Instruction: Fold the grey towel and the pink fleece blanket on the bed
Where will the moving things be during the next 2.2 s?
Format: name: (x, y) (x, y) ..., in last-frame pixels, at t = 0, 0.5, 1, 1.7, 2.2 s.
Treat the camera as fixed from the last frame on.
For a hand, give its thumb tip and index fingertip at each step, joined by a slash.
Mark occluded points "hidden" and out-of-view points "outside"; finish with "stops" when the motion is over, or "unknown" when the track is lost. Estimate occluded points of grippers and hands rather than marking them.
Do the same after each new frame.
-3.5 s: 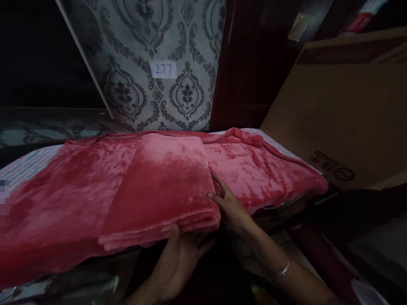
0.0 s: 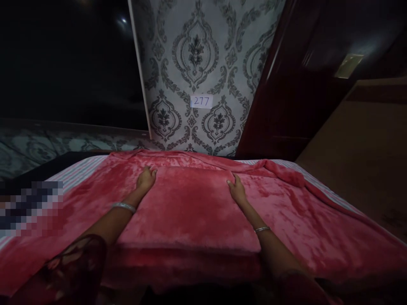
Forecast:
left hand: (155, 171)/(151, 169) (165, 173)/(159, 163) (178, 203)/(175, 185) (181, 210)/(177, 190) (181, 210)/(176, 190)
right hand: (227, 181)/(230, 173) (215, 184)/(219, 168) (202, 206)/(203, 189) (207, 208)/(206, 194) (209, 210)/(206, 192)

